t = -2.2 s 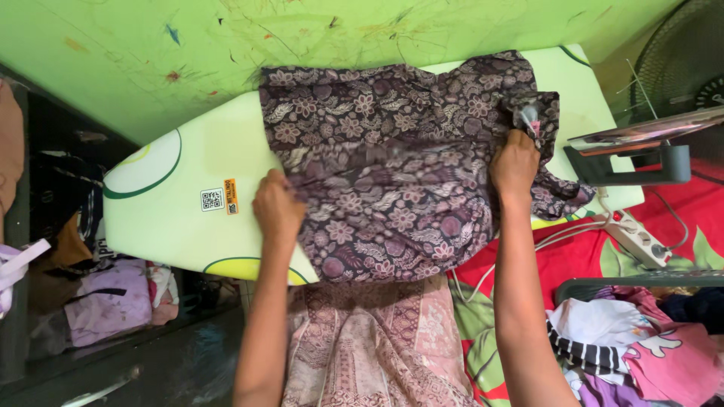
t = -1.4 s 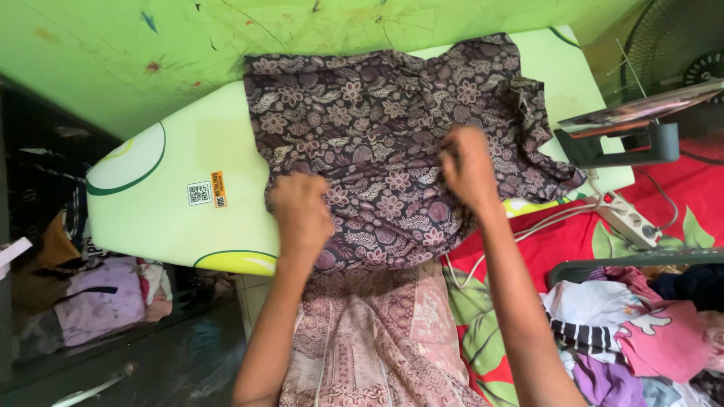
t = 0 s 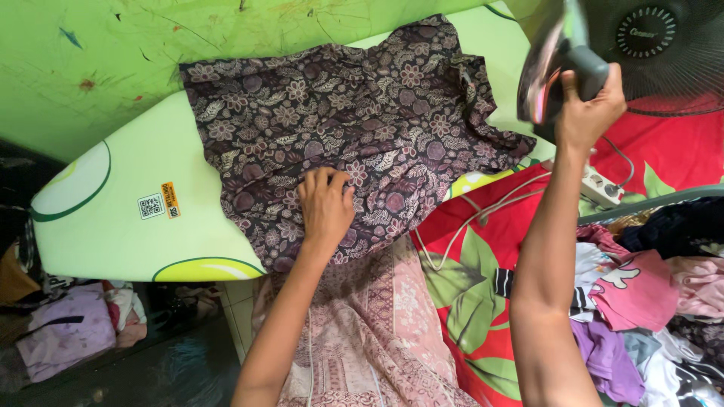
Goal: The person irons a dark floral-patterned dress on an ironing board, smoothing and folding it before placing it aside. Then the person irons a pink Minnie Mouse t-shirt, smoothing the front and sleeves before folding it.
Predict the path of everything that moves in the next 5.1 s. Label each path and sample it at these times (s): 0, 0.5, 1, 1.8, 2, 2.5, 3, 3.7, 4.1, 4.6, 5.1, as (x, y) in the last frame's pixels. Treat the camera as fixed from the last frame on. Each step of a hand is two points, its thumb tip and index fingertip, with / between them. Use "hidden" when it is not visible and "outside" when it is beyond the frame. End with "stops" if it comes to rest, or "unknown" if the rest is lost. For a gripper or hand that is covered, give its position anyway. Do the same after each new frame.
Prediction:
clothes iron: (557, 77) (450, 164) (426, 156) (378, 158) (392, 153) (300, 175) (289, 178) (302, 222) (411, 169) (406, 185) (355, 179)
left hand: (352, 190)/(345, 179) (356, 196)/(340, 179) (292, 193)/(277, 183) (251, 180)/(221, 174) (234, 178)/(224, 176) (221, 192)/(217, 179) (207, 199)/(203, 181) (207, 206)/(211, 193) (291, 202)/(279, 177) (289, 202)/(278, 177) (262, 187)/(259, 169)
right hand: (563, 73)/(585, 74) (430, 145)/(463, 131) (399, 152)/(428, 132) (351, 165)/(372, 135) (363, 153)/(387, 128) (268, 182)/(288, 153) (256, 188)/(277, 157) (278, 240)/(286, 205) (384, 172)/(412, 146) (381, 194)/(405, 169) (332, 178)/(356, 152)

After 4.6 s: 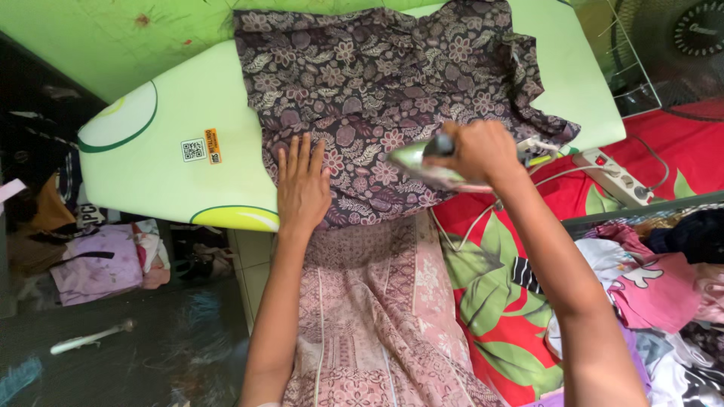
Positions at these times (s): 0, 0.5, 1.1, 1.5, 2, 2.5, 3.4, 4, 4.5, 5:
clothes iron: (447, 164) (397, 151) (411, 74) (381, 72) (303, 94) (415, 60) (313, 91) (454, 76) (415, 71) (539, 53)
left hand: (327, 167)/(319, 140) (302, 147)/(302, 128) (293, 133)/(298, 115) (277, 134)/(280, 124) (289, 137)/(286, 126) (290, 120)/(276, 88) (268, 121)/(266, 112) (301, 122)/(289, 100) (373, 104)/(354, 79) (406, 111)/(398, 89)
right hand: (423, 169)/(449, 147) (376, 146)/(402, 123) (383, 74)/(404, 48) (355, 79)/(370, 53) (278, 95)/(290, 65) (386, 50)/(414, 29) (288, 91)/(301, 60) (427, 57)/(455, 45) (400, 50)/(427, 33) (566, 12)/(573, 16)

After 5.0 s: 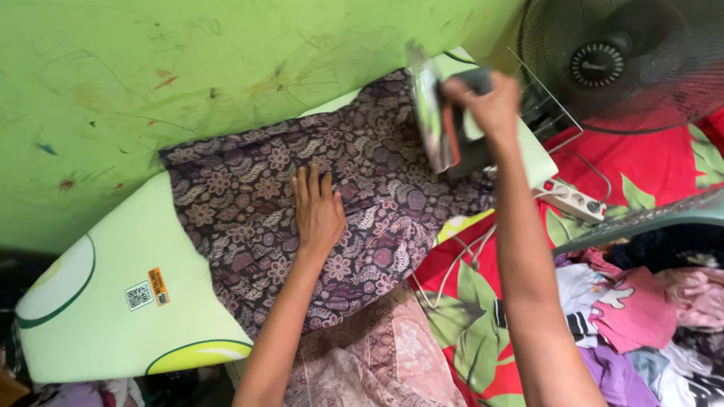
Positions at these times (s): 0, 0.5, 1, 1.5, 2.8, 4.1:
dark floral-patterned dress: (345, 198) (345, 198) (345, 198) (328, 199) (320, 199) (326, 187)
clothes iron: (443, 115) (542, 113) (555, 119) (544, 121) stops
left hand: (338, 192)/(325, 173) (418, 229)/(408, 202) (441, 245)/(426, 215) (426, 228)/(423, 215) (302, 294)/(304, 273) (220, 250)/(192, 252)
right hand: (451, 84)/(460, 83) (586, 107)/(564, 123) (590, 125)/(601, 127) (452, 208)/(447, 199) (498, 181)/(491, 178) (487, 167)/(502, 153)

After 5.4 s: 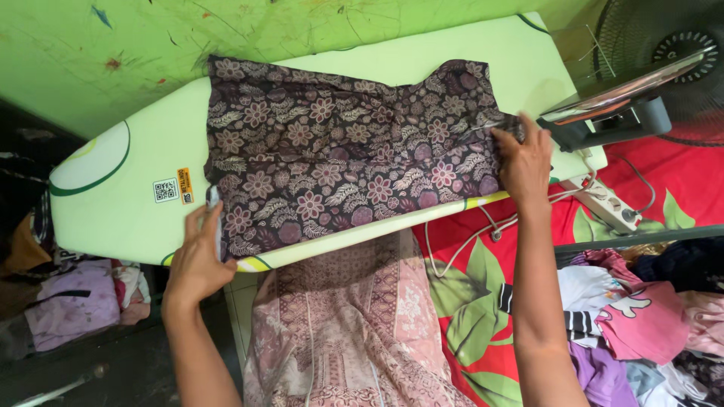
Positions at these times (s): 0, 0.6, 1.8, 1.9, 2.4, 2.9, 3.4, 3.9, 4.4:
dark floral-patterned dress: (360, 156) (364, 152) (365, 178) (364, 181) (374, 181) (364, 184) (365, 191) stops
clothes iron: (617, 107) (617, 107) (617, 107) (617, 107) (617, 107) (617, 107) (617, 107) (572, 128) (520, 156)
left hand: (238, 261)/(220, 198) (280, 155)/(257, 141) (244, 217)/(258, 202) (243, 226)/(258, 209) (261, 150)/(255, 136) (239, 169)/(219, 164) (374, 183)/(372, 157) (452, 188)/(439, 155) (439, 188)/(418, 153)
right hand: (510, 153)/(496, 130) (465, 120)/(472, 101) (512, 149)/(501, 129) (511, 163)/(501, 138) (463, 140)/(461, 116) (460, 147)/(472, 120) (604, 158)/(643, 167) (570, 111)/(611, 102) (511, 132)/(549, 124)

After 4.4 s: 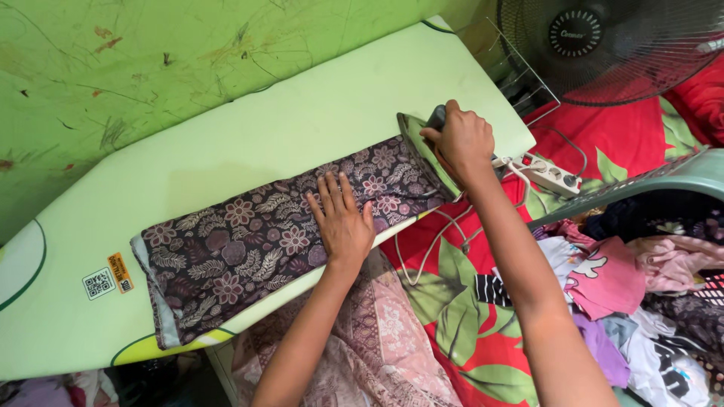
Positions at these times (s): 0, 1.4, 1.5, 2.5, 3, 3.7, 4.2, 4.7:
clothes iron: (436, 153) (386, 185) (380, 186) (291, 197) (313, 216) (265, 249) (225, 264) (178, 264)
left hand: (369, 203)/(338, 174) (352, 202)/(312, 178) (341, 210)/(302, 188) (211, 235)/(181, 217) (162, 247)/(128, 236) (151, 251)/(120, 236) (152, 270)/(130, 282) (132, 281)/(129, 288)
right hand: (420, 133)/(451, 118) (369, 174)/(395, 158) (364, 174)/(389, 158) (259, 203)/(280, 174) (287, 212)/(306, 196) (238, 240)/(268, 220) (199, 259)/(222, 235) (139, 258)/(165, 229)

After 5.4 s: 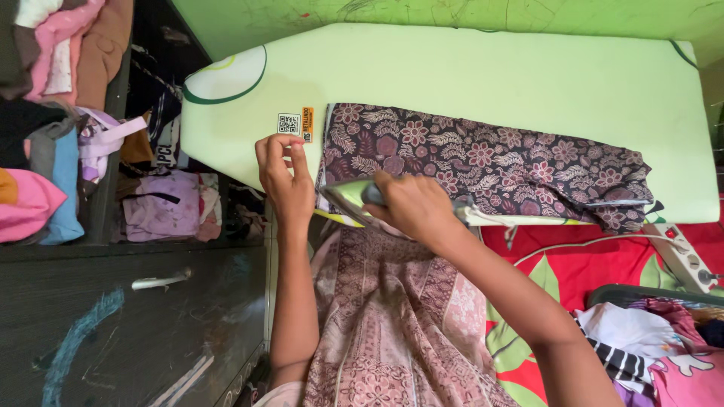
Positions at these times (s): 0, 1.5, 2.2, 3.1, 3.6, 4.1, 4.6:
dark floral-patterned dress: (475, 167) (475, 167) (475, 167) (475, 167) (475, 167) (476, 175) (439, 171)
clothes iron: (382, 203) (499, 169) (610, 213) (678, 214) outside outside outside
left hand: (295, 143)/(299, 143) (416, 169)/(398, 136) (546, 211)/(554, 172) (606, 236)/(616, 193) (631, 247)/(643, 197) (623, 225)/(670, 197) (538, 178)/(521, 129)
right hand: (363, 206)/(380, 186) (489, 143)/(526, 139) (604, 188)/(645, 193) (668, 190)/(711, 194) outside outside (612, 185)/(605, 169)

